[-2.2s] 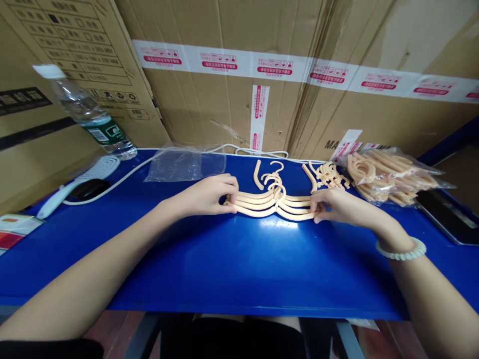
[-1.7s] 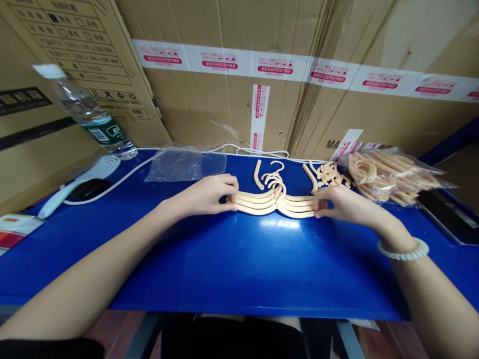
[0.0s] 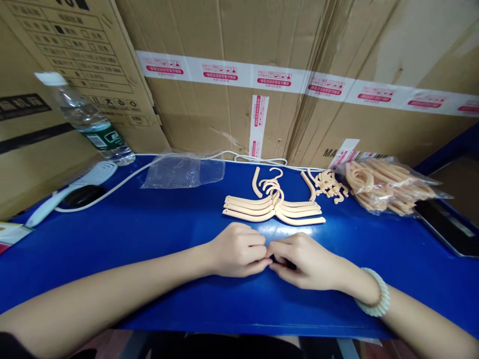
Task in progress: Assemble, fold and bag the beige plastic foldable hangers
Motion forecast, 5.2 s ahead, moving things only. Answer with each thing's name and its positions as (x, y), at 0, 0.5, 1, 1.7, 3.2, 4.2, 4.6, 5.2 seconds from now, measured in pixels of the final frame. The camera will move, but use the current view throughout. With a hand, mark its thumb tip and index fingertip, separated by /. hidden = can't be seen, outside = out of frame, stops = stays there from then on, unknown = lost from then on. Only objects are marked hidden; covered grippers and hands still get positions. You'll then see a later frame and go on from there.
beige hanger hook: (277, 173) (277, 173) (277, 173) (277, 173) (277, 173) (287, 171) (298, 193) (285, 199)
beige hanger arm: (255, 182) (255, 182) (255, 182) (255, 182) (255, 182) (251, 183) (256, 189) (247, 205)
left hand: (272, 256)/(255, 260) (269, 250)/(252, 257) (269, 249)/(252, 256) (270, 250)/(253, 256) (256, 214)/(249, 223) (256, 190)/(254, 190) (259, 204)/(264, 201) (259, 226)/(256, 211)
right hand: (277, 265)/(282, 271) (274, 260)/(276, 267) (274, 258)/(275, 268) (275, 260)/(274, 269) (293, 220)/(285, 225) (292, 173)/(287, 172) (311, 184)/(302, 184) (283, 220)/(292, 212)

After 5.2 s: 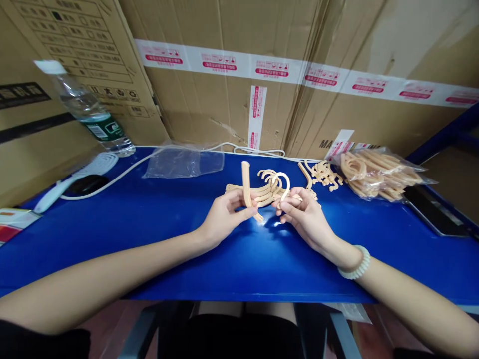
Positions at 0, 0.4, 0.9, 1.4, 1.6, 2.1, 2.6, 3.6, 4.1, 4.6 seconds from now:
beige hanger hook: (283, 183) (286, 196) (278, 200) (280, 199) (281, 199) (284, 201) (285, 203) (267, 192) (260, 192) (251, 203)
beige hanger arm: (247, 190) (236, 205) (238, 219) (241, 217) (240, 216) (240, 215) (239, 202) (240, 200) (237, 197) (235, 197)
beige hanger arm: (307, 176) (307, 176) (307, 176) (307, 176) (307, 176) (307, 176) (307, 176) (306, 174) (292, 179) (288, 182)
left hand: (259, 209)/(255, 196) (259, 215)/(250, 214) (259, 221)/(255, 226) (260, 223)/(258, 229) (259, 223)/(259, 228) (260, 224)/(257, 228) (263, 219)/(253, 214) (264, 219)/(253, 208) stops
right hand: (280, 202)/(289, 196) (273, 213)/(274, 211) (270, 215)/(271, 216) (271, 217)/(274, 218) (271, 217)/(274, 218) (270, 218)/(276, 219) (270, 217)/(275, 217) (310, 183)/(304, 185) (311, 175)/(301, 176) (283, 210)/(285, 198)

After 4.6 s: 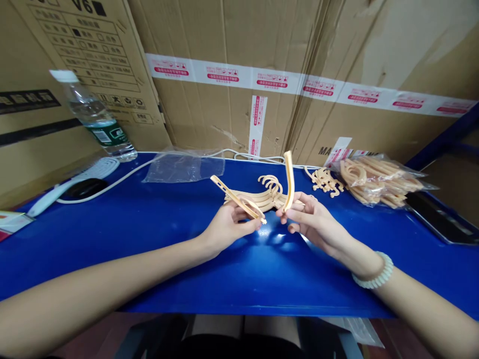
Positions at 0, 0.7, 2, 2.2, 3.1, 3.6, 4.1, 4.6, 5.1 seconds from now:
stack of beige hangers: (273, 199) (273, 199) (273, 199) (273, 199) (270, 197) (268, 192) (267, 189) (267, 184) (266, 181)
beige hanger hook: (252, 206) (255, 210) (282, 167) (284, 175) (267, 176) hidden hidden hidden hidden
beige hanger arm: (237, 199) (243, 202) (244, 185) (247, 191) (246, 188) hidden hidden hidden hidden
beige hanger arm: (290, 185) (294, 205) (307, 199) (303, 204) (292, 189) hidden hidden hidden hidden
beige foldable hanger: (275, 208) (275, 208) (275, 208) (275, 208) (272, 204) (268, 199) (267, 197) (268, 191) (266, 188)
left hand: (265, 224)/(257, 211) (268, 231)/(259, 213) (237, 180)/(230, 176) (235, 182)/(230, 178) (230, 198)/(228, 203) (229, 193)/(235, 186) (255, 223)/(249, 195) (255, 213)/(249, 188) (253, 214)/(250, 191)
right hand: (285, 213)/(287, 202) (274, 226)/(273, 219) (312, 202)/(314, 199) (314, 207)/(318, 205) (305, 208)/(306, 211) (299, 203)/(294, 194) (275, 224)/(275, 195) (274, 212)/(276, 187) (293, 197)/(282, 196)

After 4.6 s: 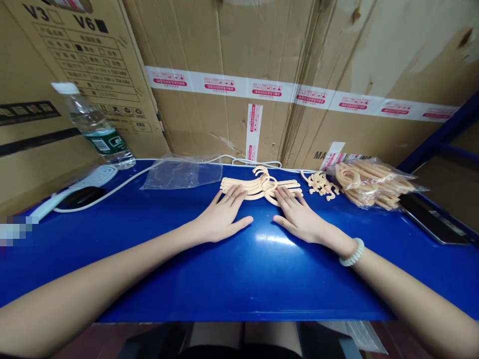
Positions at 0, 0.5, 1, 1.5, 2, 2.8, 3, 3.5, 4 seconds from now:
left hand: (252, 218)/(246, 193) (250, 219)/(247, 196) (251, 221)/(251, 200) (250, 220)/(253, 199) (251, 219)/(255, 200) (247, 214)/(250, 200) (247, 215)/(248, 199) (246, 215)/(246, 199) (247, 215)/(250, 203)
right hand: (271, 216)/(272, 191) (289, 202)/(278, 200) (286, 208)/(276, 196) (284, 210)/(275, 196) (285, 210)/(277, 201) (333, 187)/(320, 188) (332, 190)/(319, 190) (328, 192)/(312, 186) (333, 173)/(330, 165)

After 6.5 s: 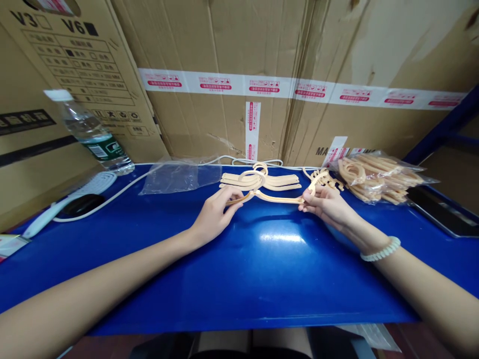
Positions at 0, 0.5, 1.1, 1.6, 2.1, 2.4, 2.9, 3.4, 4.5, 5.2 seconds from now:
beige foldable hanger: (256, 191) (256, 186) (259, 196) (261, 206) (262, 199) stops
small beige hooked end piece: (316, 182) (322, 182) (339, 185) (326, 211) (321, 209) stops
left hand: (242, 202)/(243, 201) (242, 200)/(244, 199) (237, 207)/(241, 206) (234, 207)/(237, 210) (230, 203)/(235, 205) (231, 203)/(234, 204) (231, 200)/(234, 200) (223, 196)/(228, 195) (224, 197)/(233, 199) (228, 212)/(235, 218)
right hand: (301, 195)/(306, 197) (300, 192)/(307, 195) (332, 186)/(327, 182) (324, 215)/(326, 213) (324, 208)/(327, 207) (323, 205)/(325, 206) (331, 194)/(333, 198) (336, 206)/(342, 208) (339, 206)/(344, 211) (339, 192)/(346, 200)

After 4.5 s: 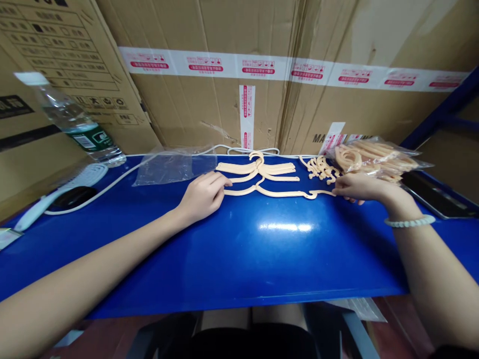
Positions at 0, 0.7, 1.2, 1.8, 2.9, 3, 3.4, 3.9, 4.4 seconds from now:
beige foldable hanger: (258, 174) (258, 174) (258, 174) (262, 169) (260, 167) (260, 166) (259, 165) (258, 165) (252, 163)
small beige hooked end piece: (304, 163) (304, 163) (304, 163) (304, 163) (304, 163) (304, 163) (308, 164) (327, 157) (306, 151)
left hand: (221, 186)/(231, 188) (225, 201)/(233, 206) (240, 206)/(237, 214) (242, 206)/(245, 209) (233, 186)/(242, 182) (233, 187)/(241, 182) (234, 185)/(242, 181) (233, 184)/(241, 180) (228, 180)/(235, 177)
right hand: (336, 192)/(341, 197) (337, 179)/(343, 186) (301, 183)/(292, 174) (300, 181)/(300, 182) (319, 162)/(318, 168) (326, 164)/(322, 165) (315, 177)/(308, 176) (325, 158)/(322, 158) (307, 170)/(311, 167)

